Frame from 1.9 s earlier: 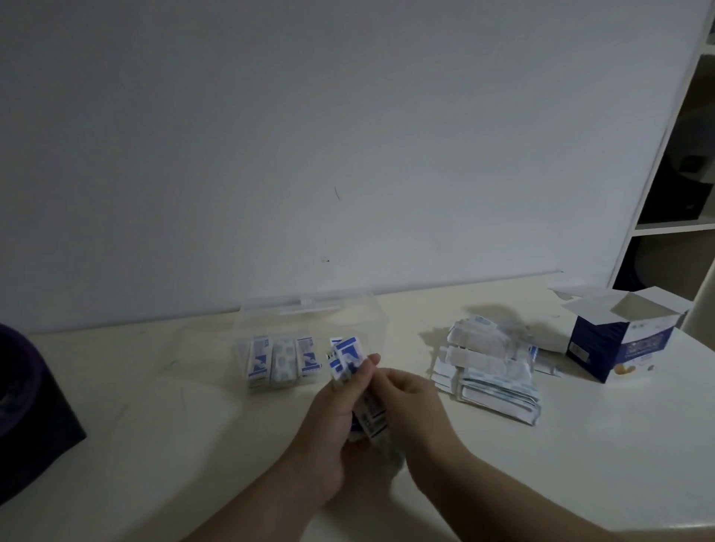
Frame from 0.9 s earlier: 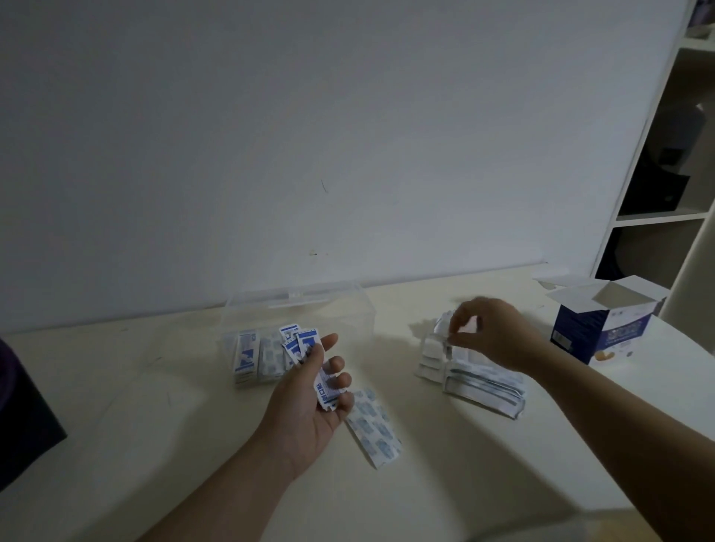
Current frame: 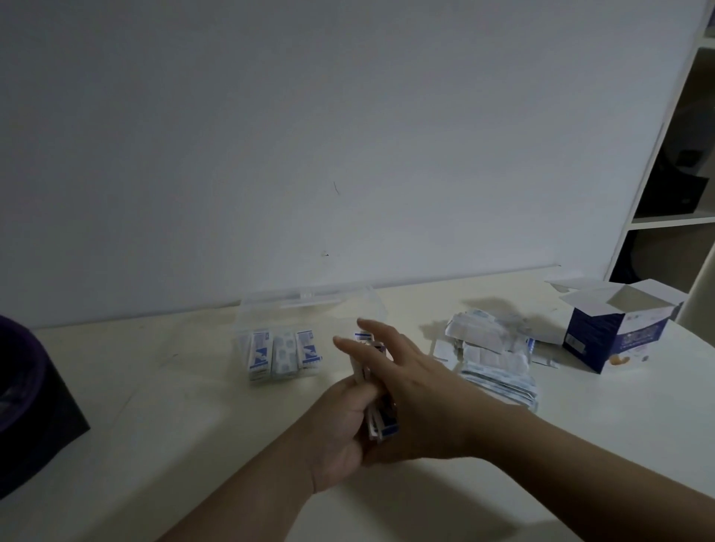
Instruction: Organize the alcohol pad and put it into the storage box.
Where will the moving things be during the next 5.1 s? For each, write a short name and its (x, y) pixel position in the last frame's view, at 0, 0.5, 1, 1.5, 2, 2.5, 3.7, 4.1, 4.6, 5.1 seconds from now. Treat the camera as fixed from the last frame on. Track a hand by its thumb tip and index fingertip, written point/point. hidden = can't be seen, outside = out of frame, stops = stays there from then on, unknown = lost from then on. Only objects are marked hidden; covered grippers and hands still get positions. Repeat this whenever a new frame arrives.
stack of blue-and-white packets: (374, 389) (376, 377) (339, 328) (278, 289) (289, 305) (335, 356) (331, 377) (337, 382) (330, 358) (341, 369)
pale patterned bandage strips: (386, 433) (386, 433) (386, 433) (386, 433) (374, 422) (354, 384) (365, 385) (364, 386) (376, 380) (381, 374)
left hand: (397, 376)/(419, 377) (398, 371)/(408, 375) (367, 337)/(377, 349) (297, 291)/(313, 306) (304, 308)/(320, 322) (375, 373)/(365, 375) (364, 383)/(357, 377) (374, 382)/(387, 375) (368, 370)/(370, 361) (371, 382)/(365, 390)
right hand: (360, 461)/(329, 335) (350, 451)/(334, 360) (345, 307)/(326, 308) (338, 332)/(355, 332) (354, 436)/(371, 409) (344, 397)/(351, 405) (453, 328)/(437, 320) (384, 392)/(374, 396) (375, 373)/(373, 375) (380, 384)/(371, 385)

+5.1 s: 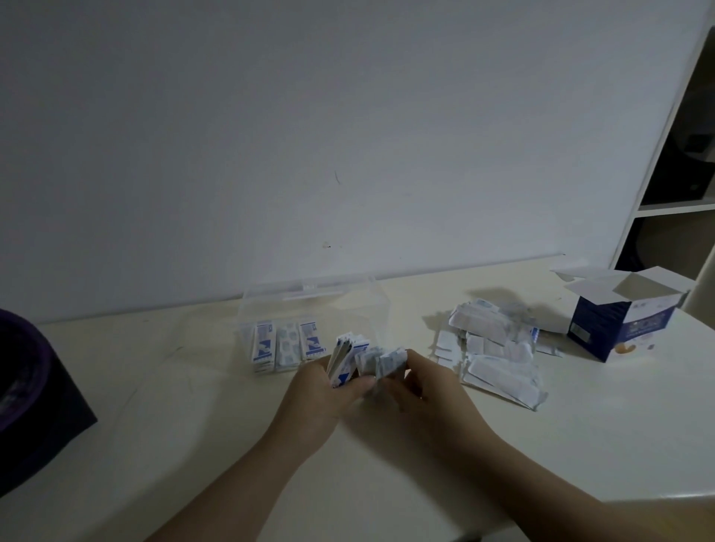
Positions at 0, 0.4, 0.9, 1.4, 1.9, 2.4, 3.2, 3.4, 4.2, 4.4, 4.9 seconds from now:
stack of blue-and-white packets: (345, 360) (346, 360) (330, 349) (334, 341) (349, 348) (349, 345) (262, 252) (276, 279) (274, 288) stops
pale patterned bandage strips: (385, 364) (385, 358) (372, 354) (367, 371) (370, 376) (376, 396) (321, 273) (329, 306) (328, 338) (330, 338) (338, 340)
left hand: (375, 373)/(369, 381) (369, 368)/(365, 384) (358, 354)/(360, 357) (371, 353)/(370, 342) (376, 368)/(374, 357) (386, 368)/(389, 357) (274, 255)/(280, 265) (274, 287)/(272, 295) (269, 295)/(270, 302) stops
right hand: (384, 375)/(375, 376) (368, 365)/(367, 365) (352, 374)/(359, 369) (347, 393)/(339, 356) (346, 397)/(339, 334) (380, 398)/(361, 394) (316, 269)/(339, 281) (338, 303)/(346, 300) (330, 326)/(339, 319) (329, 321)/(340, 316) (322, 321)/(338, 316)

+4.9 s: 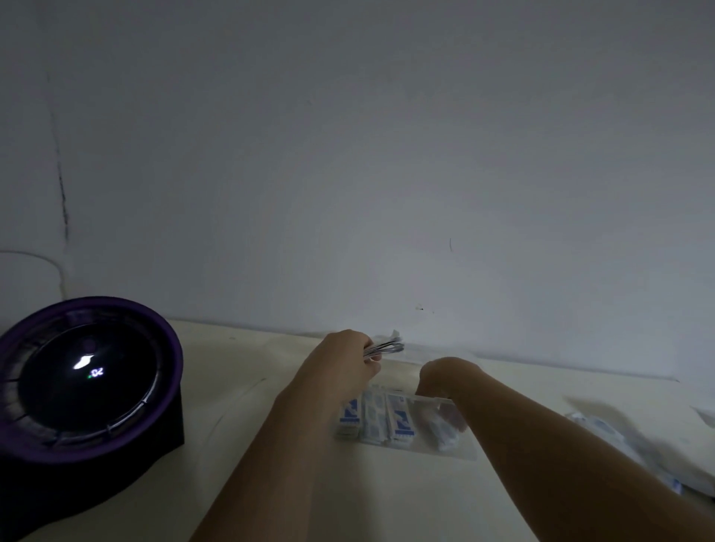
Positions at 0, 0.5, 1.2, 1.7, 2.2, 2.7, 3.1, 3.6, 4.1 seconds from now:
stack of blue-and-white packets: (382, 348) (380, 345) (416, 334) (436, 337) (438, 304) (445, 394) (449, 424) (451, 427) (444, 427)
pale patterned bandage strips: (437, 425) (422, 425) stops
left hand: (375, 355)/(375, 358) (375, 350)/(371, 363) (441, 345)/(445, 355) (464, 347)/(462, 357) (460, 324)/(461, 321) (395, 389)/(399, 384) (384, 393)/(392, 389) stops
right hand: (412, 391)/(424, 389) (425, 403)/(430, 417) (431, 307)/(400, 287) (443, 311)/(412, 305) (430, 309)/(428, 309) (445, 376)/(436, 369) (434, 384)/(436, 379) (441, 389)/(440, 383) (444, 414)/(447, 404)

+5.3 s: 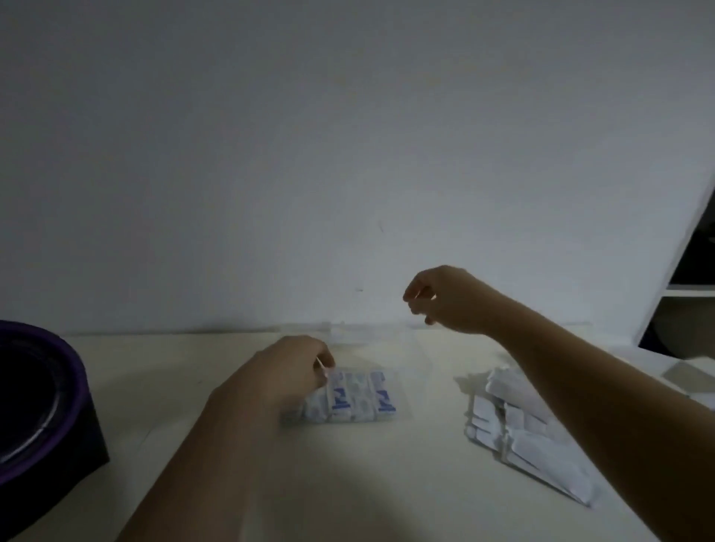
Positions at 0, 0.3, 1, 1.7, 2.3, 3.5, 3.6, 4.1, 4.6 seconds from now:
fanned bunch of blue-and-white packets: (549, 466) (549, 466) (576, 488) (412, 472) (395, 475) (388, 464) (387, 465) (318, 421) (278, 402)
pale patterned bandage strip: hidden hidden hidden hidden hidden (438, 497) (446, 487) (464, 426) (374, 397)
left hand: (326, 370)/(334, 362) (361, 348)/(361, 329) (447, 468)/(450, 452) (428, 470)/(444, 451) (422, 473)/(419, 446) (405, 451)/(412, 449) (408, 457)/(417, 453) (336, 413)/(341, 413) (301, 401)/(309, 411)
right hand: (411, 298)/(405, 299) (514, 428)/(506, 406) (548, 499)/(552, 477) (407, 499)/(385, 453) (411, 460)/(413, 470) (409, 450)/(410, 444) (406, 452)/(414, 428) (441, 404)/(448, 379) (373, 372)/(371, 364)

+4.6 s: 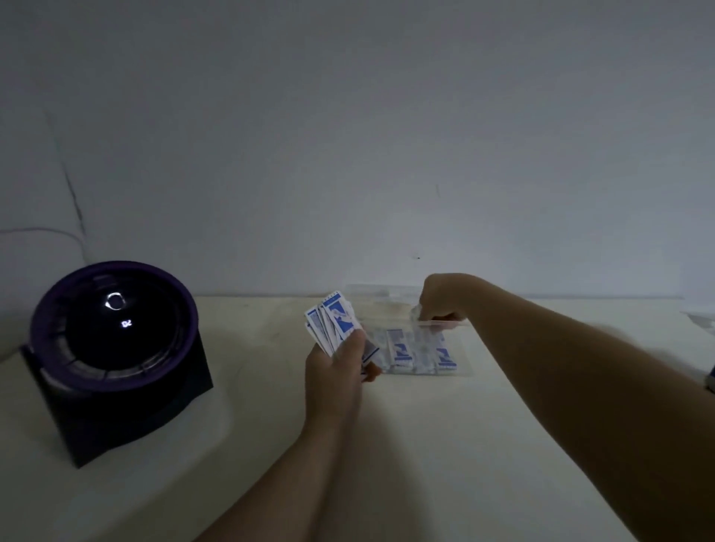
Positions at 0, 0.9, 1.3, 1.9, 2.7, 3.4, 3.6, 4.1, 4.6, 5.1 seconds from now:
fanned bunch of blue-and-white packets: (338, 330) (368, 334) (410, 373) (406, 363) (385, 353) (308, 329) (307, 328) (306, 328) (309, 326) (312, 326)
pale patterned bandage strip: (425, 336) (417, 352) stops
small bunch of blue-and-white packets: hidden hidden (433, 368) (431, 365) (444, 366) (400, 302) (394, 312) (391, 317) (393, 310) (386, 310)
left hand: (357, 336)/(366, 342) (393, 334)/(398, 337) (419, 374)/(428, 363) (414, 355)/(425, 352) (402, 351)/(404, 342) (318, 325)/(337, 336) (317, 323)/(335, 336) (317, 323)/(335, 336) (321, 324)/(337, 335) (325, 323)/(342, 341)
right hand: (423, 319)/(421, 313) (398, 260)/(404, 267) (415, 357)/(420, 377) (422, 352)/(398, 361) (438, 351)/(415, 352) (385, 306)/(398, 302) (379, 321)/(396, 315) (379, 330)/(393, 317) (375, 313)/(393, 301) (373, 314)/(383, 304)

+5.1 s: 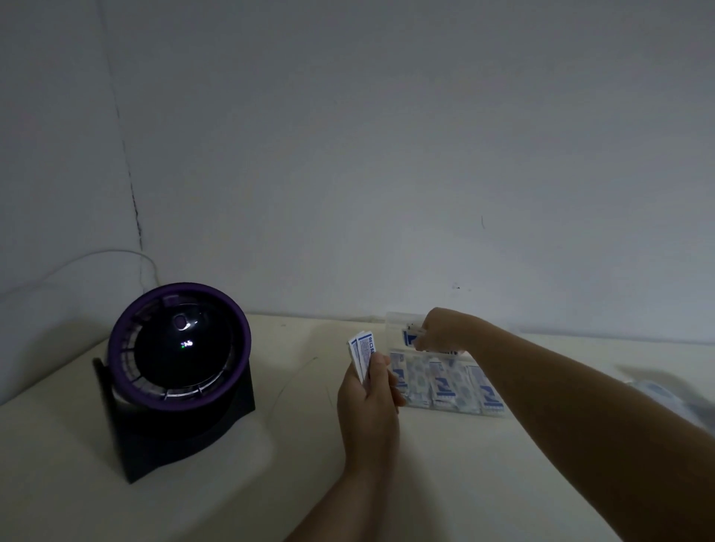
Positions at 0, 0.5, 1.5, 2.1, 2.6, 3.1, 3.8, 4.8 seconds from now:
fanned bunch of blue-and-white packets: (362, 355) (363, 355) (452, 395) (454, 397) (457, 404) (455, 403) (468, 419) (459, 373)
left hand: (375, 354)/(391, 374) (375, 353)/(391, 374) (450, 388)/(458, 383) (443, 379)/(466, 385) (462, 401)/(471, 404) (459, 415)/(471, 405) (470, 432)/(485, 401) (494, 415)/(498, 381)
right hand: (416, 345)/(425, 335) (411, 344)/(419, 339) (464, 385)/(442, 378) (457, 391)/(435, 381) (460, 405)/(462, 433) (464, 413)/(465, 351) (462, 412)/(460, 415) (454, 380)/(436, 377)

